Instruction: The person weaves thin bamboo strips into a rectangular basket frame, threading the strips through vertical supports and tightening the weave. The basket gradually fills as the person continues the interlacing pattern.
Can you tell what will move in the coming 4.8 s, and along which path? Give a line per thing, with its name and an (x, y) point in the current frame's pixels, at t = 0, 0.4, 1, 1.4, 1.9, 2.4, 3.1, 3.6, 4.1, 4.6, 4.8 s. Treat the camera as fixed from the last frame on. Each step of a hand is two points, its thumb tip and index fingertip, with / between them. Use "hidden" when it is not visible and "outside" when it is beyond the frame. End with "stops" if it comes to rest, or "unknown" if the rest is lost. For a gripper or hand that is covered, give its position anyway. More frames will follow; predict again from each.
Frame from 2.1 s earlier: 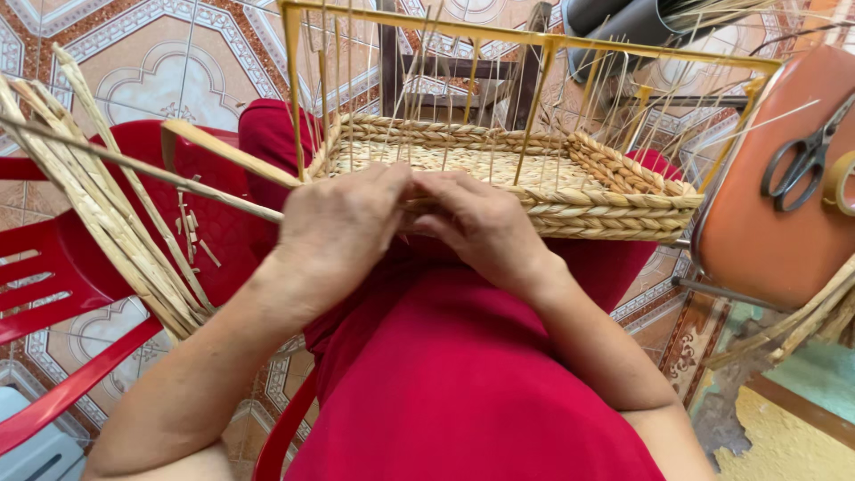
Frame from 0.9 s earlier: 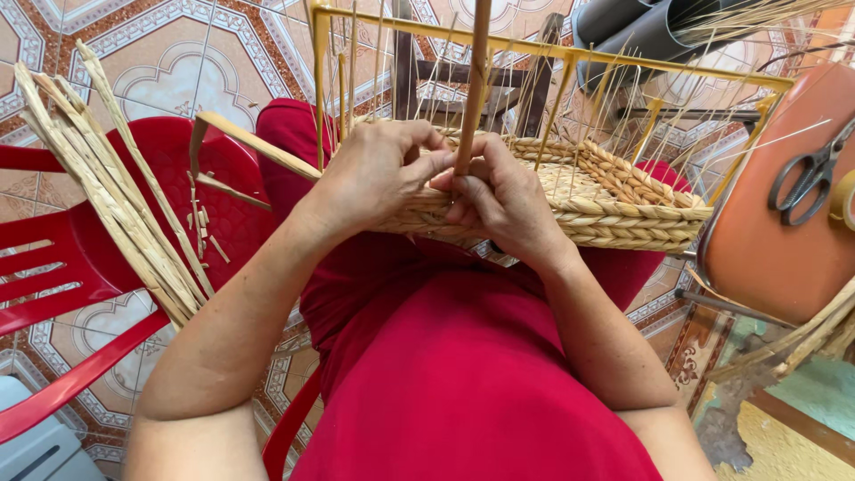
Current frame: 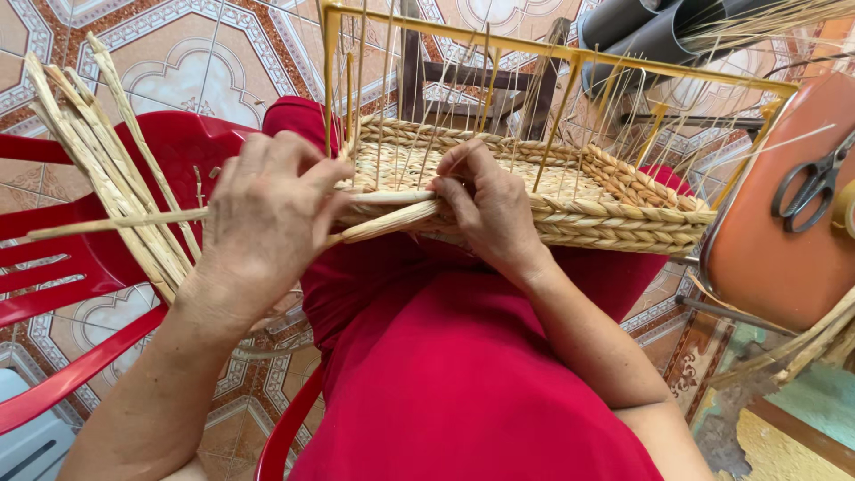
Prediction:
shorter dried weaving strip: (194, 215) (187, 228) (191, 161) (193, 247) (207, 304) (167, 330) (376, 180) (397, 90) (222, 131) (202, 188) (216, 183)
long bent dried weaving strip: (354, 234) (141, 294) (321, 73) (375, 48) (362, 54) (176, 244) (193, 224) (204, 210) (223, 187) (344, 213) (199, 220)
left hand: (350, 204)/(344, 174) (344, 236)/(342, 212) (397, 178)/(402, 186) (409, 153)/(407, 147) (423, 180)/(432, 189) (358, 218)/(339, 195) (366, 183)/(341, 166) (413, 185)/(414, 178) (387, 194)/(377, 153) (354, 226)/(346, 173) (366, 212)/(389, 177)
right hand: (437, 178)/(446, 170) (423, 222)/(422, 179) (433, 184)/(433, 170) (443, 181)/(440, 170) (444, 174)/(440, 164) (424, 178)/(430, 170) (399, 197)/(403, 181) (421, 185)/(419, 170) (400, 180)/(389, 168) (403, 172)/(413, 168) (439, 153)/(436, 151)

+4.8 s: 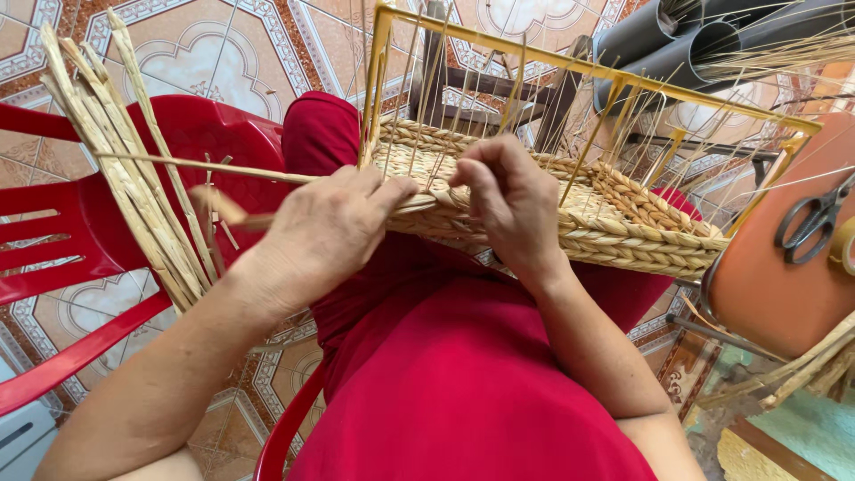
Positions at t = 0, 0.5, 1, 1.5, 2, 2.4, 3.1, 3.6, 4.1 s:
woven rectangular basket with yellow frame: (548, 190) (546, 188) (545, 191) (545, 190) (548, 188) (536, 180) (529, 190) (535, 185) (539, 187)
shorter dried weaving strip: (240, 171) (212, 128) (217, 160) (352, 209) (379, 194) (341, 74) (158, 118) (203, 175) (210, 183)
long bent dried weaving strip: (220, 207) (266, 73) (380, 49) (150, 245) (164, 197) (179, 221) (189, 237) (364, 197) (244, 246)
left hand: (386, 211)/(412, 178) (389, 193)/(368, 182) (386, 124)/(408, 152) (348, 198)/(332, 196) (349, 201)/(361, 185) (371, 157)/(366, 151) (361, 182)/(352, 124) (360, 240)/(367, 160) (261, 273)/(269, 275)
right hand: (465, 158)/(462, 156) (415, 180)/(421, 170) (434, 170)/(429, 163) (415, 170)/(423, 162) (422, 179)/(418, 162) (390, 172)/(390, 155) (382, 162)/(379, 151) (402, 161)/(402, 140) (369, 188)/(368, 166)

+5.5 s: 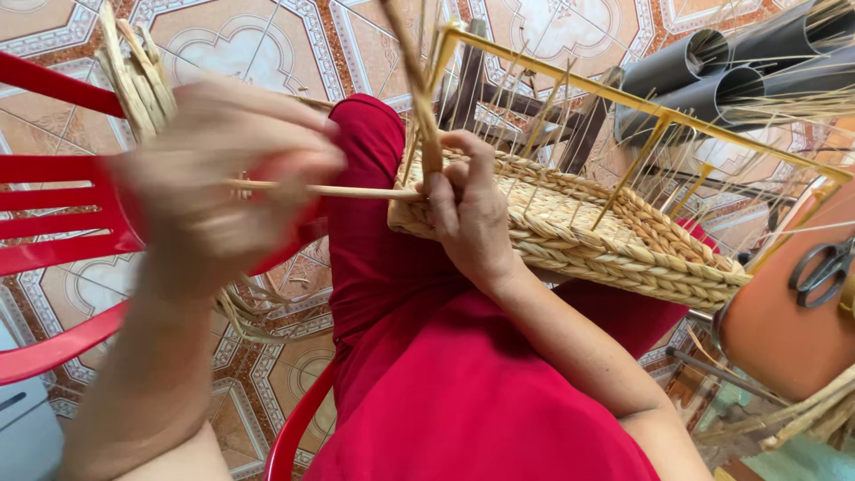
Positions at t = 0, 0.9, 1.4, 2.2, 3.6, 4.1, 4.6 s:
woven rectangular basket with yellow frame: (564, 214) (557, 213) (565, 216) (570, 218) (564, 220) (629, 202) (652, 219)
shorter dried weaving strip: (321, 191) (354, 236) (356, 246) (356, 246) hidden (484, 135) (834, 176)
long bent dried weaving strip: (407, 60) (432, 68) (431, 66) (246, 79) (212, 152) (384, 145) (602, 303)
left hand: (320, 166)/(323, 158) (385, 130)/(404, 144) (344, 131)/(354, 137) (195, 114)/(210, 120) (396, 181)/(384, 173) (369, 80)/(379, 73) (475, 103)/(494, 86)
right hand: (438, 175)/(449, 144) (410, 185)/(410, 160) (482, 188)/(472, 174) (524, 199)/(516, 186) (399, 184)/(420, 157) (494, 133)/(509, 117) outside

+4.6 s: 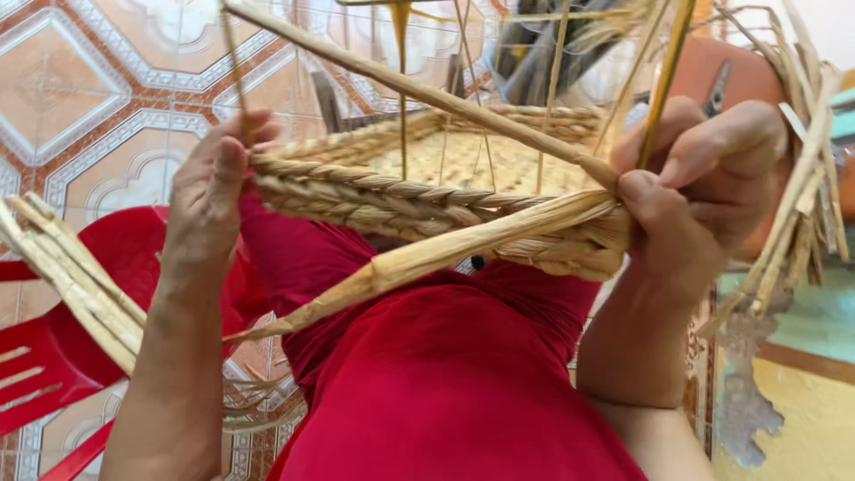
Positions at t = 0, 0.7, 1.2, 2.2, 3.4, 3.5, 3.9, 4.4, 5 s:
woven rectangular basket with yellow frame: (448, 174) (418, 178) (410, 181) (420, 181) (433, 182) (415, 188) (417, 189) (417, 189) (403, 187)
shorter dried weaving strip: (427, 94) (495, 229) (626, 139) (512, 248) (473, 201) (473, 201) (473, 201) (473, 201) (459, 193)
long bent dried weaving strip: (381, 274) (488, 314) (504, 336) (514, 344) (492, 330) (492, 330) (492, 330) (492, 330) (500, 348)
long pale dried weaving strip: hidden hidden hidden hidden outside outside (299, 351) (341, 294) (336, 256)
left hand: (226, 151)/(261, 125) (289, 222)/(249, 196) (562, 224)/(573, 190) (435, 274)/(460, 254) outside/(8, 285) outside (225, 372)/(236, 326) (569, 315)/(590, 262) (594, 222)/(586, 211)
right hand: (632, 163)/(681, 155) (594, 210)/(602, 192) (606, 211)/(607, 202) (579, 201)/(589, 198) (647, 212)/(631, 206) (612, 226)/(602, 211) (591, 343)/(571, 280) (566, 307)/(571, 285) (610, 237)/(619, 234)

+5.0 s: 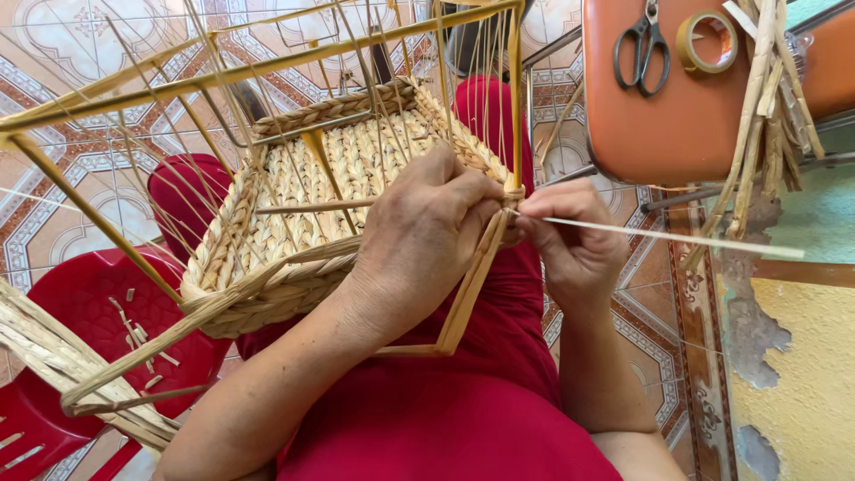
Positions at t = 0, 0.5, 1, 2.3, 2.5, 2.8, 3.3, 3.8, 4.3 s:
woven rectangular basket with yellow frame: (341, 194) (344, 195) (357, 194) (346, 186) (353, 186) (351, 179) (354, 179) (359, 170) (360, 171)
shorter dried weaving strip: (354, 204) (361, 214) (353, 249) hidden hidden hidden hidden (362, 190) (415, 139)
long bent dried weaving strip: (445, 350) (450, 357) hidden hidden (369, 289) (395, 272) (292, 352) (155, 333) (355, 165)
long pale dried weaving strip: (214, 310) (228, 355) (210, 365) (305, 319) (165, 293) (169, 374) (121, 279) (95, 279) (234, 350)
left hand: (498, 207)/(489, 196) (489, 217)/(470, 206) (443, 252)/(463, 195) (410, 271)/(412, 175) (418, 310)/(290, 193) (366, 247)/(353, 230) (406, 246)/(401, 239) (383, 282)/(367, 266) (445, 224)/(420, 238)
right hand: (525, 217)/(533, 211) (497, 209)/(503, 200) (519, 177)/(518, 177) (462, 184)/(453, 176) (461, 196)/(445, 183) (463, 187)/(470, 185) (481, 189)/(484, 171) (439, 217)/(439, 199) (456, 208)/(454, 186)

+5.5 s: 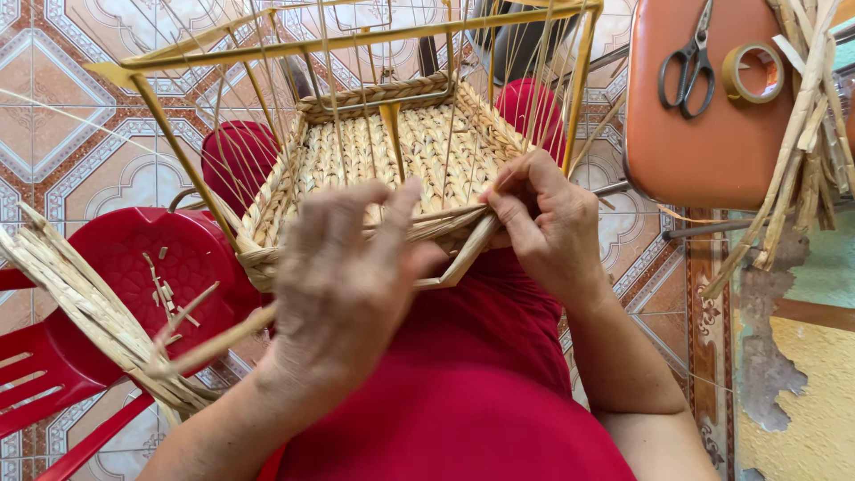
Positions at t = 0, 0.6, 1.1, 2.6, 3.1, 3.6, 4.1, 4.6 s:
woven rectangular basket with yellow frame: (401, 160) (401, 165) (391, 161) (387, 171) (387, 173) (392, 165) (394, 165) (387, 168)
shorter dried weaving strip: (448, 214) (429, 216) (363, 201) hidden hidden (452, 162) (401, 169) hidden
long bent dried weaving strip: (452, 281) (142, 288) (214, 277) (431, 260) (400, 245) (356, 145) (181, 230) (181, 289)
long pale dried weaving strip: (220, 342) (193, 270) (274, 53) (250, 282) (132, 373) (218, 311) (107, 433) (145, 391)
left hand: (420, 252)/(407, 198) (398, 249)/(396, 212) (459, 234)/(449, 209) (438, 291)/(406, 240) (368, 251)/(373, 227) (426, 231)/(409, 199) (358, 243)/(363, 156) (403, 246)/(374, 240)
right hand: (497, 191)/(501, 189) (464, 229)/(461, 196) (477, 203)/(478, 194) (467, 193)/(477, 184) (436, 242)/(434, 209) (464, 208)/(465, 195) (449, 199)/(437, 185) (444, 199)/(449, 193)

